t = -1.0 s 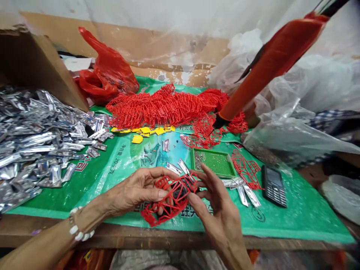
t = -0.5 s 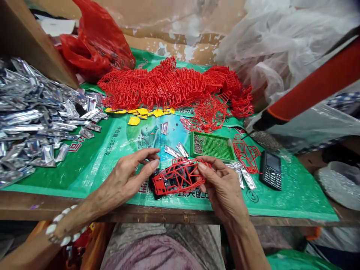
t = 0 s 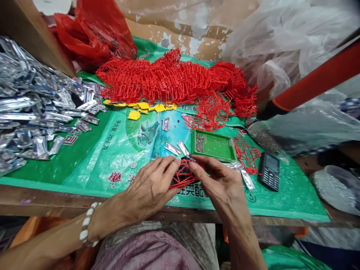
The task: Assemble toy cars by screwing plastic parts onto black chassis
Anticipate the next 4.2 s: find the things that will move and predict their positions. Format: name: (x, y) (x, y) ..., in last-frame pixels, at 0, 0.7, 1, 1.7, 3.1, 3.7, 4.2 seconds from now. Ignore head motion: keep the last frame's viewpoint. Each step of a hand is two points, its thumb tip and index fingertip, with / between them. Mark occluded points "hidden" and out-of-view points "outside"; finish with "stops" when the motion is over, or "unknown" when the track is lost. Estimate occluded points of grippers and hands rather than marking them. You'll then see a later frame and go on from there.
red plastic roll cage frame: (181, 173) (187, 177) (188, 176) (188, 177) (189, 178) (187, 179) (180, 177)
black toy car chassis: (180, 175) (189, 176) (189, 175) (188, 177) (189, 177) (188, 178) (181, 176)
left hand: (178, 185)/(182, 164) (193, 184)/(185, 164) (191, 184)/(184, 166) (175, 180)/(184, 167) (182, 187)/(185, 173) (179, 187)/(182, 178) (173, 192)/(176, 165)
right hand: (193, 162)/(192, 159) (200, 176)/(193, 174) (201, 176)/(192, 174) (202, 176)/(191, 178) (194, 174)/(191, 182) (193, 169)/(195, 183) (190, 156)/(193, 166)

